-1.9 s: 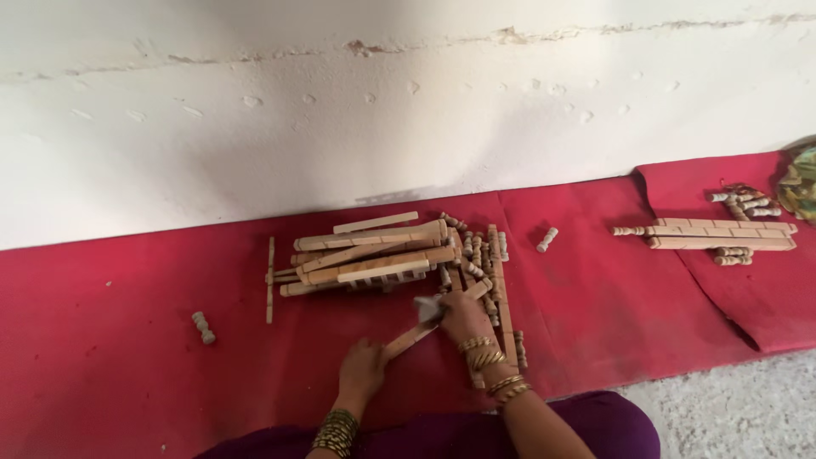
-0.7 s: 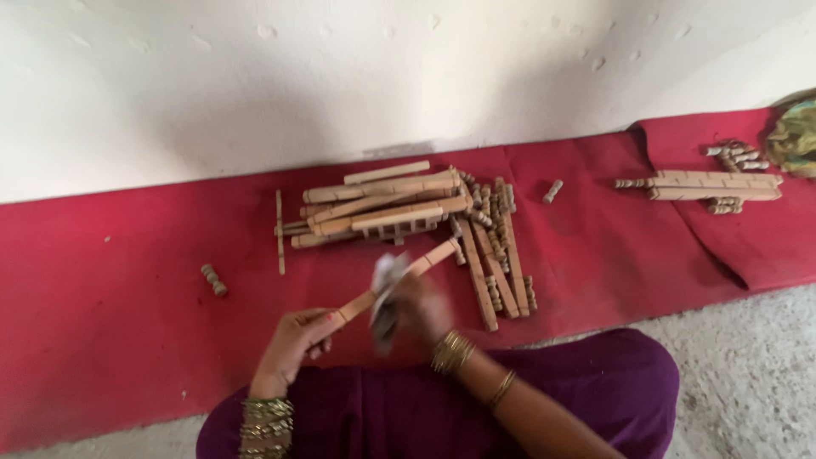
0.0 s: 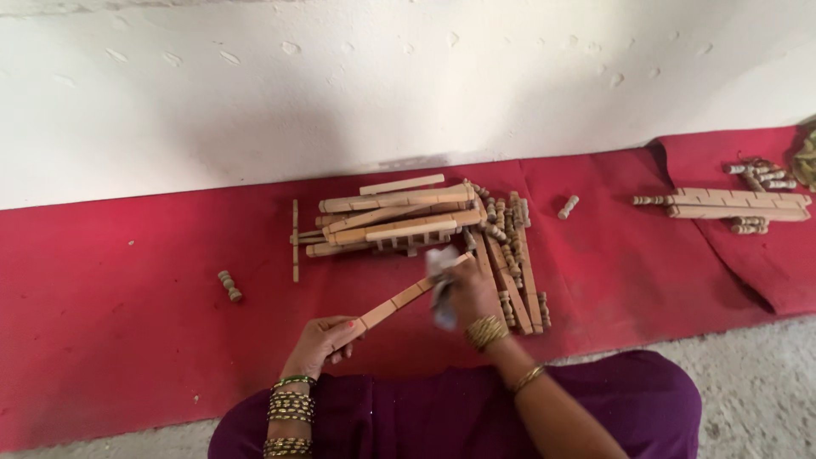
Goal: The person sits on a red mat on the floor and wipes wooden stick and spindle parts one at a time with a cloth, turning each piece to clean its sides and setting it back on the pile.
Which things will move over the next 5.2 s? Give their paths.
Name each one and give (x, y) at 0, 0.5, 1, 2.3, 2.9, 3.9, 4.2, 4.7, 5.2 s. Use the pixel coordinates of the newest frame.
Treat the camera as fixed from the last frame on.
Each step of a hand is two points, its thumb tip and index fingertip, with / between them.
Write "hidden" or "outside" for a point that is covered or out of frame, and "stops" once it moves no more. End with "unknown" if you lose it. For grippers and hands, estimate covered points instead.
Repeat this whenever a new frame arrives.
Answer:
small grey-white cloth: (442, 280) (372, 314) (387, 283) (400, 260) (433, 255) (351, 278) (388, 273) (328, 285) (442, 242)
grooved tan wooden stick: (411, 293) (414, 301) (409, 292) (398, 281) (384, 272) (387, 274) (381, 276) (393, 274) (375, 273)
left hand: (359, 316)/(370, 317) (367, 317)/(373, 315) (359, 302)/(370, 302) (332, 274)/(357, 287) (322, 273)/(335, 275) (322, 276)/(342, 266) (316, 278)/(341, 268) (322, 277)/(346, 278) (311, 281)/(326, 265)
right hand: (445, 281)/(443, 275) (378, 333)/(373, 312) (400, 300)/(396, 295) (401, 277)/(398, 274) (441, 257)/(440, 248) (368, 275)/(367, 271) (393, 276)/(394, 267) (343, 291)/(338, 283) (444, 241)/(444, 232)

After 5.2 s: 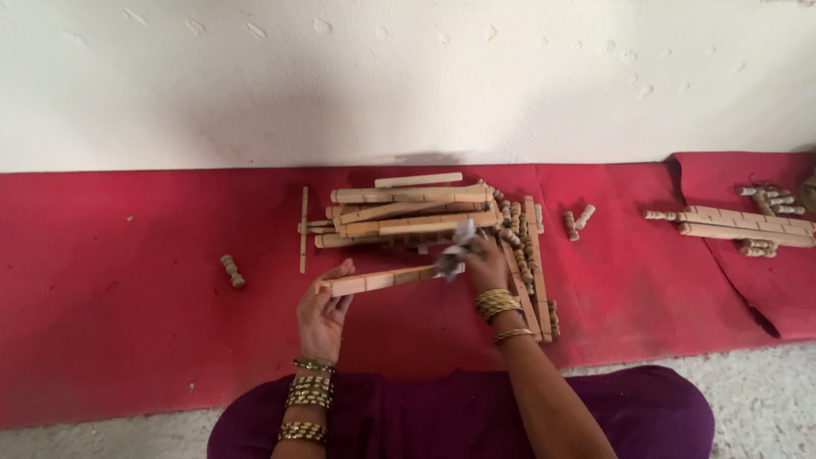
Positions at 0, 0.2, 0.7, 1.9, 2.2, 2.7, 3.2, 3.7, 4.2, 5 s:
small grey-white cloth: (456, 249) (380, 269) (447, 256) (421, 266) (443, 257) (440, 262) (360, 279) (407, 259) (459, 262) (418, 264)
grooved tan wooden stick: (393, 277) (400, 283) (406, 288) (411, 282) (411, 280) (409, 281) (410, 278) (406, 278) stops
left hand: (326, 281)/(342, 265) (327, 284)/(351, 271) (336, 279)/(353, 265) (343, 279)/(366, 271) (342, 278)/(355, 273) (345, 281)/(359, 261) (333, 272)/(354, 278) (335, 279)/(354, 269) (335, 277)/(350, 264) (328, 279)/(345, 270)
right hand: (459, 248)/(460, 239) (382, 284)/(382, 269) (436, 258)/(445, 249) (421, 266)/(422, 263) (446, 263)/(446, 254) (440, 260)/(440, 259) (360, 295)/(359, 284) (412, 263)/(409, 257) (460, 268)/(461, 262) (421, 272)/(420, 265)

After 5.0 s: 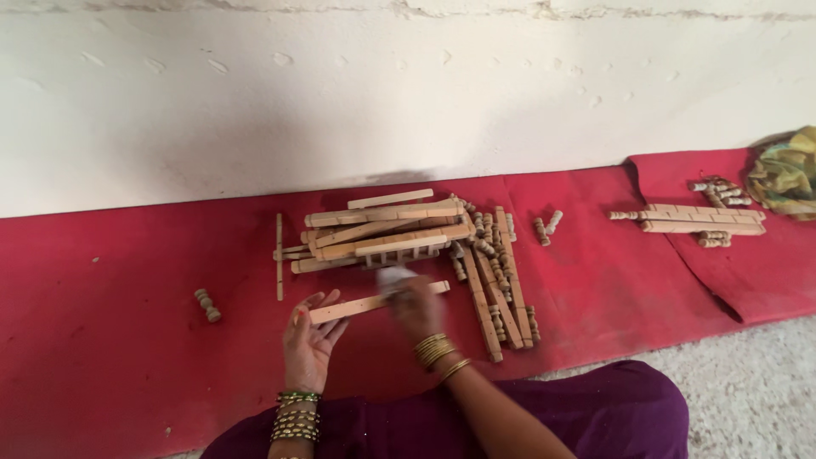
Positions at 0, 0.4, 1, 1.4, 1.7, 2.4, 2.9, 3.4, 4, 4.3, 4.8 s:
small grey-white cloth: (394, 283) (341, 296) (442, 268) (381, 286) (383, 291) (359, 297) (356, 285) (442, 270) (435, 265) (427, 273) (400, 279)
left hand: (303, 306)/(320, 296) (303, 308)/(323, 296) (305, 305)/(323, 302) (323, 304)/(329, 298) (318, 305)/(327, 291) (314, 304)/(325, 290) (320, 301)/(334, 288) (319, 303)/(338, 286) (317, 305)/(335, 288) (314, 304)/(325, 294) (316, 306)/(321, 283)
right hand: (397, 290)/(396, 284) (353, 319)/(355, 299) (446, 278)/(448, 274) (393, 295)/(387, 281) (392, 294)/(390, 289) (368, 309)/(366, 295) (367, 307)/(360, 290) (436, 281)/(437, 275) (438, 271)/(434, 268) (426, 277)/(426, 274) (404, 290)/(402, 283)

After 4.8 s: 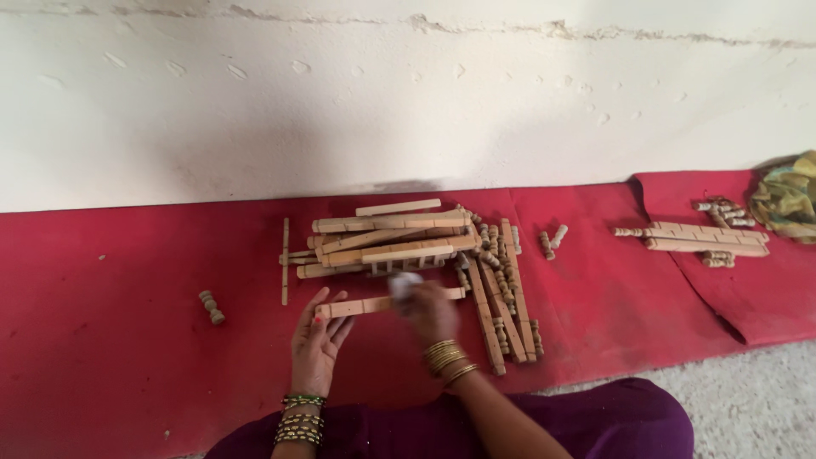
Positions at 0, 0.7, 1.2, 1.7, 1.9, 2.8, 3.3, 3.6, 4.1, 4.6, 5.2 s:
small grey-white cloth: (404, 289) (378, 290) (387, 290) (447, 277) (410, 275) (380, 291) (427, 278) (364, 293) (444, 281) (394, 289) (449, 278)
grooved tan wooden stick: (390, 302) (390, 304) (387, 303) (384, 297) (383, 296) (392, 301) (385, 298) (390, 297) (388, 301) (389, 302) (416, 279)
right hand: (408, 300)/(406, 294) (390, 300)/(390, 289) (394, 300)/(393, 297) (438, 284)/(436, 275) (408, 291)/(399, 287) (390, 298)/(390, 294) (426, 285)/(422, 271) (369, 306)/(364, 298) (439, 288)/(437, 278) (396, 303)/(389, 295) (459, 290)/(452, 281)

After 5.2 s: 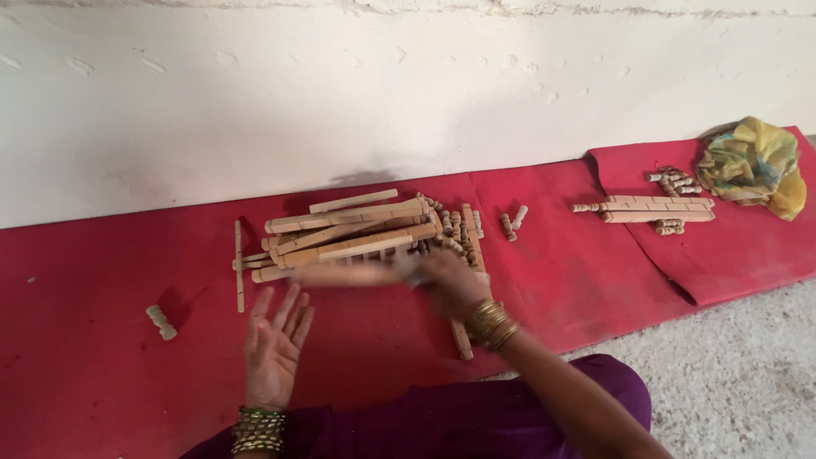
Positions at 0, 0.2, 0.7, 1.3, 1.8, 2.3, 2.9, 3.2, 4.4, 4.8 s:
small grey-white cloth: (411, 269) (495, 230) (509, 254) (509, 214) (453, 232) (386, 197) (394, 234) (387, 280) (296, 307) (388, 275)
grooved tan wooden stick: (376, 274) (484, 216) (503, 244) (505, 251) stops
pale square wooden stick: (343, 217) (343, 217) (343, 217) (343, 217) (343, 217) (336, 214) (322, 235) (326, 302) (345, 305) (338, 307)
left hand: (262, 321)/(271, 290) (257, 318)/(266, 290) (254, 309)/(263, 297) (259, 312)/(267, 303) (263, 303)/(269, 291) (267, 304)/(276, 290) (246, 307)/(264, 288) (237, 314)/(259, 305) (261, 307)/(281, 311) (261, 308)/(282, 307)
right hand: (421, 280)/(414, 272) (487, 243)/(491, 236) (500, 252)/(509, 249) (500, 224)/(510, 204) (450, 244)/(449, 226) (397, 214)/(386, 197) (407, 241)/(388, 230) (395, 289)/(385, 273) (317, 318)/(306, 304) (390, 286)/(385, 278)

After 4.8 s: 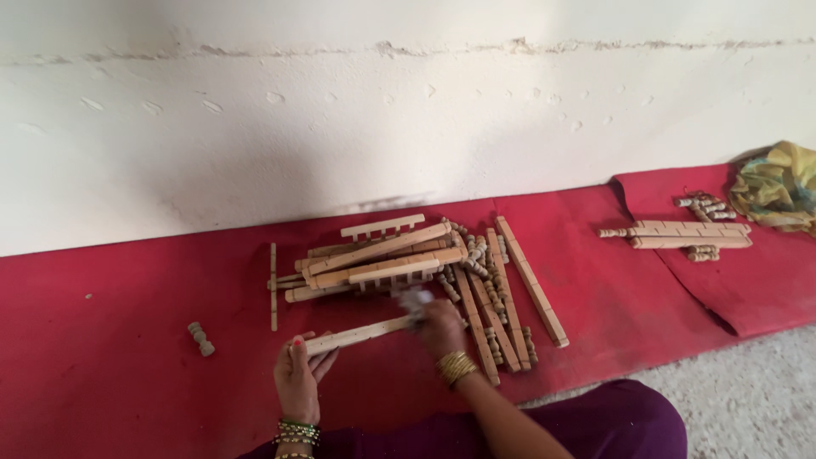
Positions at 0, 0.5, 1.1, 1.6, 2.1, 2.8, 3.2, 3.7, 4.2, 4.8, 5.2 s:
small grey-white cloth: (416, 302) (321, 341) (337, 332) (423, 305) (319, 336) (314, 333) (431, 296) (349, 321) (338, 322) (434, 294) (340, 308)
pale square wooden stick: (367, 333) (375, 331) (379, 329) (372, 332) (377, 329) (372, 327) (370, 327) (376, 326) (376, 326) (374, 327) (387, 304)
left hand: (296, 332)/(315, 331) (295, 332)/(314, 338) (299, 332)/(319, 333) (300, 333)/(322, 329) (294, 335)/(320, 333) (290, 335)/(309, 331) (289, 334)/(314, 328) (292, 335)/(315, 334) (294, 332)/(320, 335) (295, 335)/(318, 329) (285, 316)/(309, 318)
right hand: (418, 313)/(412, 305) (338, 351)/(333, 335) (356, 343)/(342, 322) (419, 309)/(420, 297) (335, 348)/(324, 335) (324, 358)/(311, 346) (424, 303)/(422, 301) (361, 324)/(352, 321) (350, 341)/(339, 331) (431, 300)/(424, 297) (346, 315)/(340, 314)

